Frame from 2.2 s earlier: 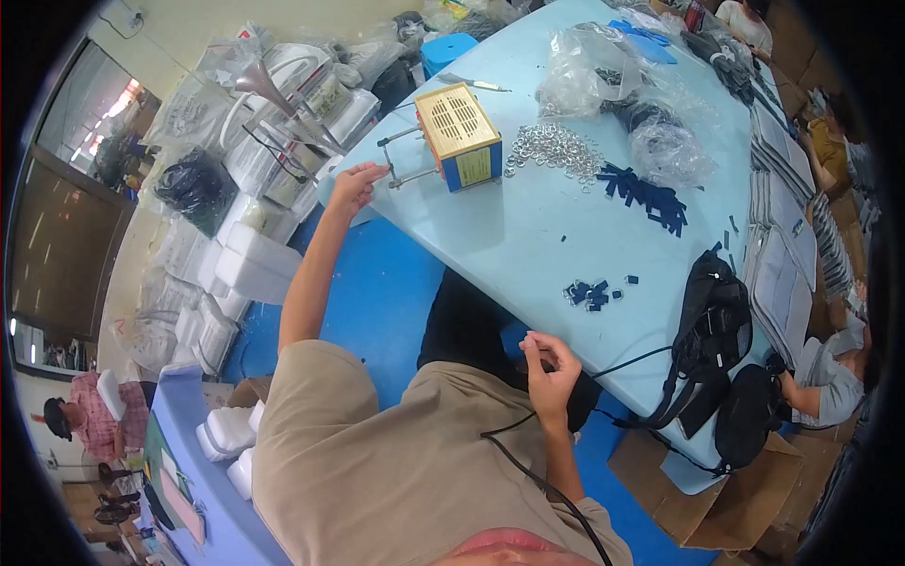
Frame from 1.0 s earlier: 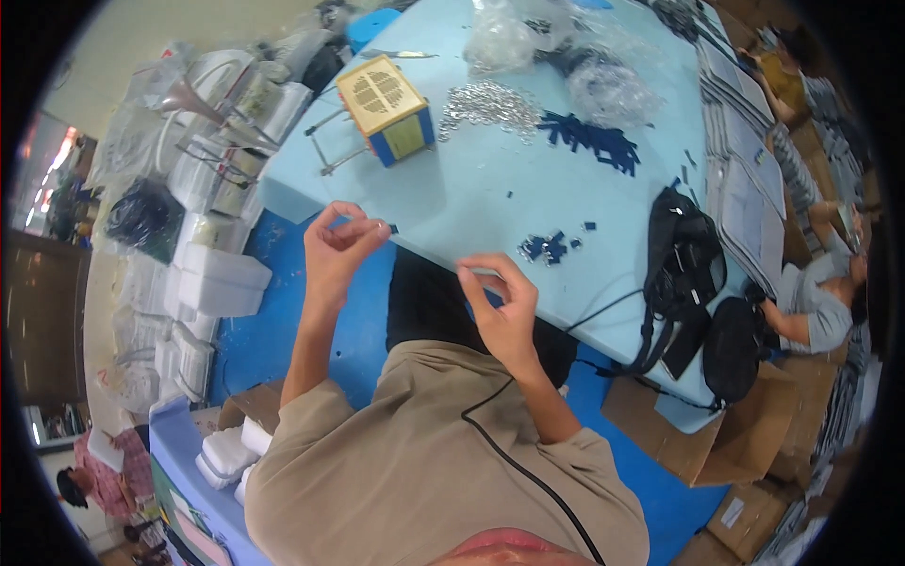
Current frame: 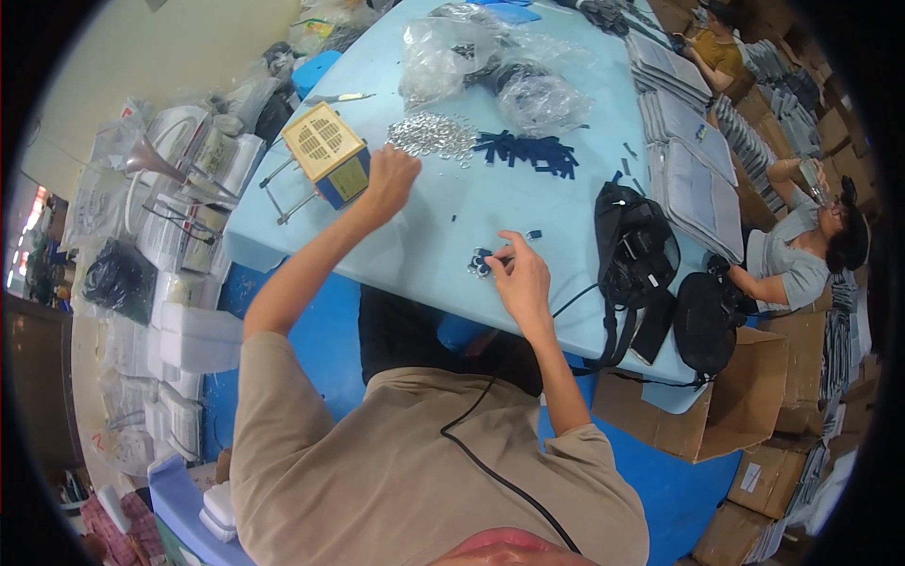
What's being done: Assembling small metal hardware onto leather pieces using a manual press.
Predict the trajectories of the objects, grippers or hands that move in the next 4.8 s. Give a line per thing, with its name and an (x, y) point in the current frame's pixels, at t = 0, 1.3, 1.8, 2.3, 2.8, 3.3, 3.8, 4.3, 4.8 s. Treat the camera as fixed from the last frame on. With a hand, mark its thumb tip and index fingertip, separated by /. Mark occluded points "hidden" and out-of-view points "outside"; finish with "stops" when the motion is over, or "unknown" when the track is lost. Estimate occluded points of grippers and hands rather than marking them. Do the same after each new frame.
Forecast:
short navy strap: hidden (477, 229) (465, 276) (471, 285) (470, 287) (471, 285) (461, 291) (462, 304) (462, 303)
small silver D-ring: hidden (461, 228) (455, 274) (467, 286) (461, 285) (471, 287) hidden hidden hidden
left hand: (401, 175)/(402, 174) (456, 226)/(467, 220) (451, 268)/(463, 264) (460, 280)/(473, 274) (456, 280)/(470, 275) (463, 284)/(475, 274) (457, 294)/(456, 284) (457, 307)/(455, 300) (457, 307)/(460, 296)
right hand: (496, 260)/(503, 243) (489, 235)/(483, 225) (478, 277)/(467, 270) (480, 286)/(470, 278) (485, 287)/(477, 282) (482, 286)/(477, 281) (470, 298)/(469, 284) (468, 311)/(469, 301) (471, 309)/(476, 304)

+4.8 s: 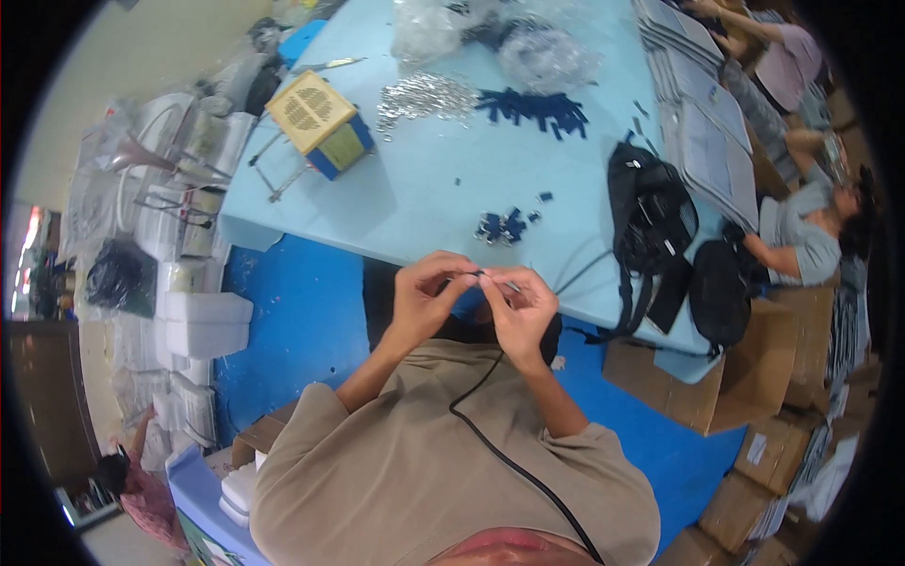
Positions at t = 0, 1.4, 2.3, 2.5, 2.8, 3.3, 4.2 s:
short navy strap: (477, 275) (279, 177) (281, 181) (279, 184) (290, 204) (424, 252) hidden
left hand: (471, 279)/(474, 267) (277, 180)/(269, 178) (276, 183)/(268, 179) (274, 187)/(265, 184) (285, 208)/(268, 201) (415, 259)/(384, 244) (401, 137)/(405, 139)

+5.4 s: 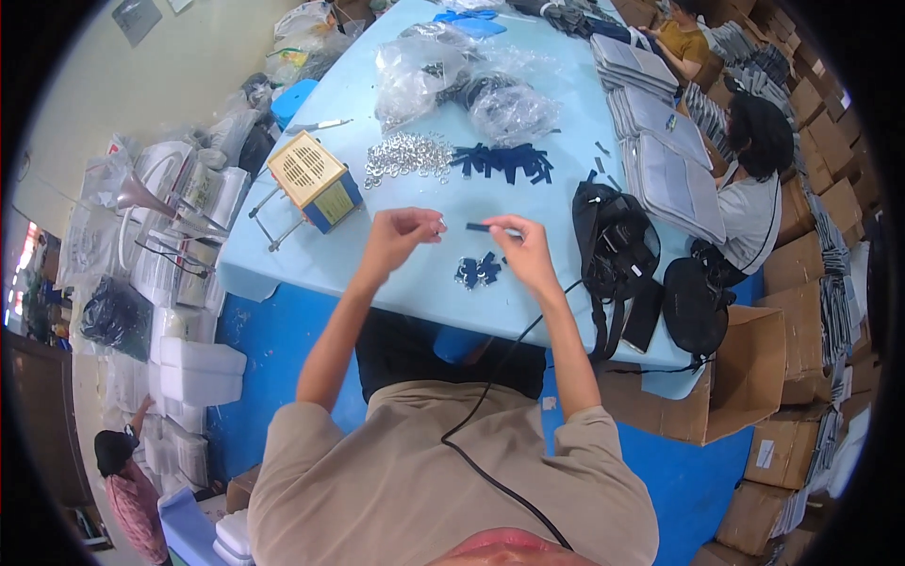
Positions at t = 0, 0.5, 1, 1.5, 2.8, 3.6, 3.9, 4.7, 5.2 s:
short navy strap: (481, 228) (454, 287) (446, 294) (436, 316) (445, 324) (449, 324) (447, 322) (432, 321) (439, 315)
small silver D-ring: (443, 228) (451, 287) hidden hidden hidden hidden hidden (423, 320) hidden
left hand: (435, 224)/(441, 218) (441, 286)/(448, 275) (443, 302)/(444, 292) (434, 324)/(432, 312) (435, 324)/(441, 314) (440, 328)/(444, 318) (444, 328)/(445, 317) (421, 327)/(417, 305) (430, 321)/(432, 311)
right hand: (497, 229)/(490, 224) (468, 283)/(458, 280) (451, 299)/(452, 288) (443, 318)/(441, 311) (449, 331)/(451, 322) (452, 331)/(459, 328) (454, 327)/(462, 323) (440, 323)/(450, 319) (444, 323)/(454, 320)

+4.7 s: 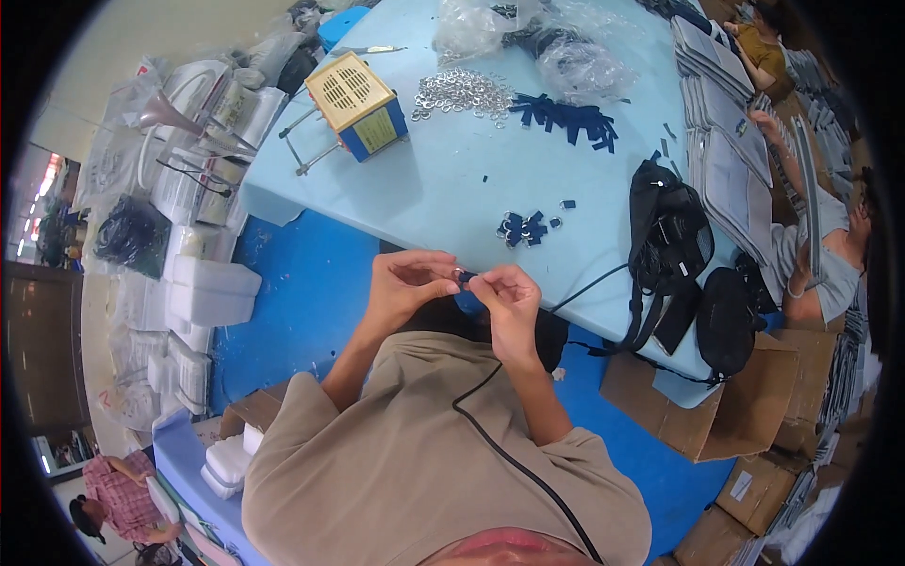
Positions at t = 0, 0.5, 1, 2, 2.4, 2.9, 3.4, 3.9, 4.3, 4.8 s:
short navy strap: (467, 277) (473, 272) (281, 160) (297, 156) (296, 158) (286, 168) (416, 253) (480, 255) (553, 228) (565, 233)
small silver D-ring: (457, 275) hidden hidden hidden hidden hidden (408, 247) (475, 254) hidden hidden
left hand: (454, 282)/(454, 257) (464, 277)/(468, 266) (278, 165)/(271, 163) (294, 160)/(283, 158) (293, 161)/(281, 160) (284, 173)/(272, 174) (406, 252)/(383, 247) (474, 258)/(465, 250) (422, 153)/(423, 144) (406, 161)/(414, 152)
right hand: (474, 280)/(485, 278) (478, 281)/(489, 280) (469, 280)/(479, 280) (473, 283)/(484, 283) (474, 283)/(483, 284) (472, 285)/(482, 284) (429, 262)/(437, 249) (487, 260)/(488, 250) (554, 234)/(557, 226) (569, 149)/(579, 141)

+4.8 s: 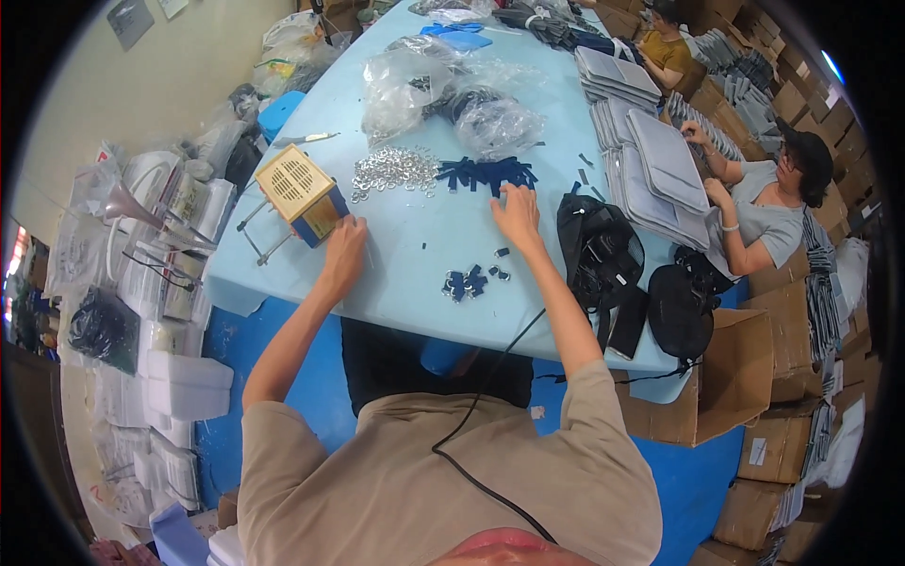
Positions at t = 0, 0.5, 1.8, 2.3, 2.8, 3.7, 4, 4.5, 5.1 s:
short navy strap: hidden (502, 188) (434, 295) (440, 326) (437, 348) (418, 386) (407, 408) (402, 397) (409, 356)
small silver D-ring: hidden hidden (423, 298) (437, 334) (433, 356) hidden hidden hidden hidden
left hand: (352, 241)/(358, 231) (355, 241)/(356, 231) (419, 301)/(426, 292) (432, 327)/(442, 320) (427, 350)/(437, 341) (413, 388)/(413, 381) (403, 408)/(402, 402) (395, 404)/(393, 396) (394, 359)/(392, 350)
right hand: (495, 202)/(503, 192) (505, 195)/(508, 193) (445, 293)/(445, 282) (449, 323)/(451, 314) (448, 343)/(451, 335) (425, 394)/(422, 383) (414, 415)/(409, 407) (408, 403)/(407, 393) (416, 361)/(417, 350)

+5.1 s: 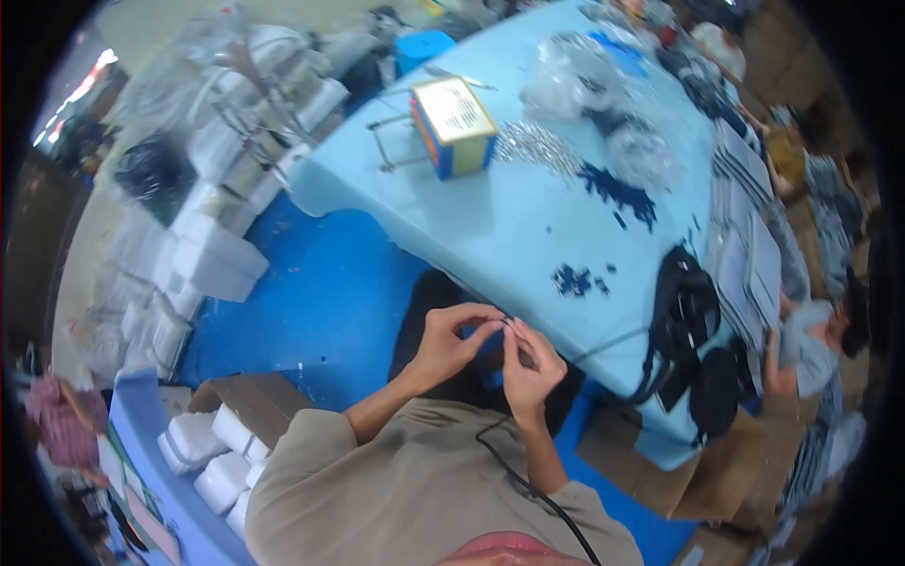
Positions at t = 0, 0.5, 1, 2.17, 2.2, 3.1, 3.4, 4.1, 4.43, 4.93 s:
short navy strap: (506, 320) (361, 147) (376, 147) (375, 149) (374, 150) (507, 299) (523, 304) hidden hidden hidden
small silver D-ring: hidden hidden hidden hidden hidden (494, 299) (515, 302) hidden hidden hidden
short navy strap: (619, 219) (619, 219) (619, 219) (619, 219) (619, 219) (619, 219) (619, 219) (619, 219) (615, 212) (600, 216)
left hand: (491, 317)/(492, 307) (358, 146)/(341, 138) (372, 147)/(361, 142) (373, 150)/(364, 143) (371, 151)/(363, 144) (499, 305)/(492, 263) (518, 308)/(517, 272) (520, 158)/(522, 158) (519, 153)/(519, 154) (517, 148)/(515, 148)
right hand: (510, 328)/(518, 318) (547, 328)/(547, 324) (535, 332)/(535, 328) (531, 333)/(531, 328) (530, 333)/(530, 328) (513, 306)/(519, 292) (531, 308)/(538, 299) (611, 252)/(621, 242) (615, 219)/(621, 216) (602, 224)/(606, 224)

